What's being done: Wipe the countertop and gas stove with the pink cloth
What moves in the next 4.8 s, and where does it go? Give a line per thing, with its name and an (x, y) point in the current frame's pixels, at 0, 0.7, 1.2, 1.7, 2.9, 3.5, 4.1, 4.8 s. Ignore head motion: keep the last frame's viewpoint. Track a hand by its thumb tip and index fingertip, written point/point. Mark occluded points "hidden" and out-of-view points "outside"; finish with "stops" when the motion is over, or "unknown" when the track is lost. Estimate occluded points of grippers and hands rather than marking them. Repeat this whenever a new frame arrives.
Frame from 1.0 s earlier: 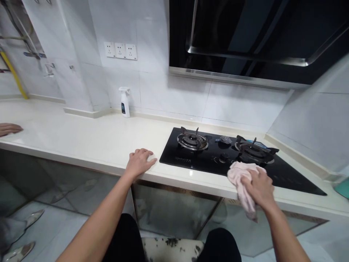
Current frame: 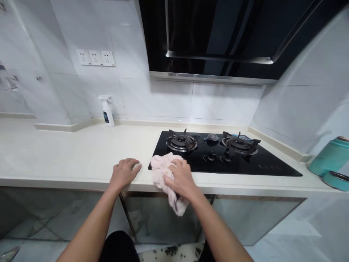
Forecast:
pink cloth: (169, 178) (259, 180) (160, 177) (153, 177) (233, 177) (182, 174) (295, 182) (224, 176)
right hand: (165, 178)/(168, 171) (262, 180)/(260, 176) (159, 200)/(153, 180) (158, 190)/(150, 183) (237, 194)/(235, 178) (186, 196)/(186, 177) (302, 197)/(295, 178) (229, 196)/(223, 177)

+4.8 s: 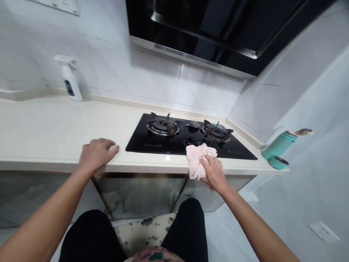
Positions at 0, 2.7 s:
pink cloth: (198, 159) (157, 168)
left hand: (116, 146)/(114, 146) (171, 170)/(174, 160)
right hand: (201, 176)/(198, 160) (181, 149)/(177, 144)

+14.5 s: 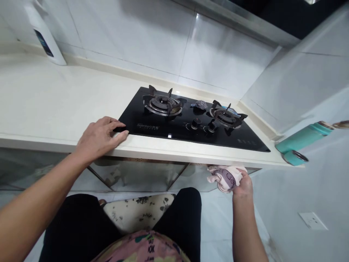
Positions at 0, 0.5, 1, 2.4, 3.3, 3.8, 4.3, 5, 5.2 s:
pink cloth: (193, 179) (196, 178) (150, 179) hidden (165, 137) (174, 140) (140, 135) (137, 136) (177, 138)
left hand: (126, 132)/(125, 128) (129, 133)/(128, 129) (128, 134)/(128, 130) (126, 134)/(126, 130) (124, 134)/(125, 131) (191, 136)/(189, 125) (165, 134)/(160, 126) (149, 129)/(146, 123) (190, 135)/(187, 125)

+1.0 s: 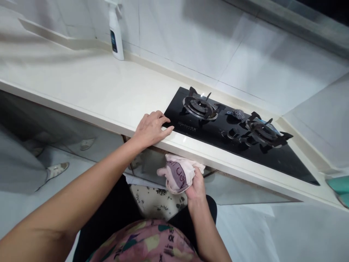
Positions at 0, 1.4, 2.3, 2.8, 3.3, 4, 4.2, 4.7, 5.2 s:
pink cloth: (179, 173) hidden (204, 137) (211, 142) (178, 130) (176, 130) (211, 141) (211, 146) (114, 118)
left hand: (171, 127)/(169, 123) (169, 126)/(168, 123) (167, 127)/(167, 124) (232, 142)/(230, 131) (202, 134)/(197, 126) (188, 127)/(186, 121) (225, 141)/(223, 130) (226, 155)/(221, 136) (121, 113)/(116, 102)

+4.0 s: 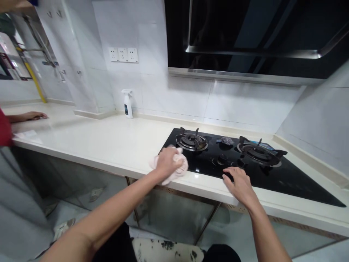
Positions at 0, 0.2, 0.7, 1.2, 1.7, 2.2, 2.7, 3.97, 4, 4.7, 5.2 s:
pink cloth: (172, 164) (206, 170) (205, 175) (123, 162) (186, 182) (206, 179) (180, 174) (188, 170) (183, 170) (264, 200) (248, 192)
left hand: (181, 160)/(179, 155) (218, 168)/(215, 158) (220, 182)/(213, 163) (128, 157)/(125, 150) (201, 193)/(192, 171) (208, 193)/(210, 167) (173, 162)/(174, 159) (176, 163)/(175, 160) (176, 162)/(175, 161) (177, 164)/(176, 160) (178, 166)/(176, 161)
right hand: (224, 175)/(222, 172) (225, 175)/(223, 172) (228, 175)/(225, 171) (228, 176)/(226, 172) (229, 173)/(226, 172) (207, 190)/(205, 178) (176, 182)/(177, 174) (180, 180)/(184, 170) (173, 180)/(176, 168) (264, 209)/(267, 194) (243, 198)/(245, 189)

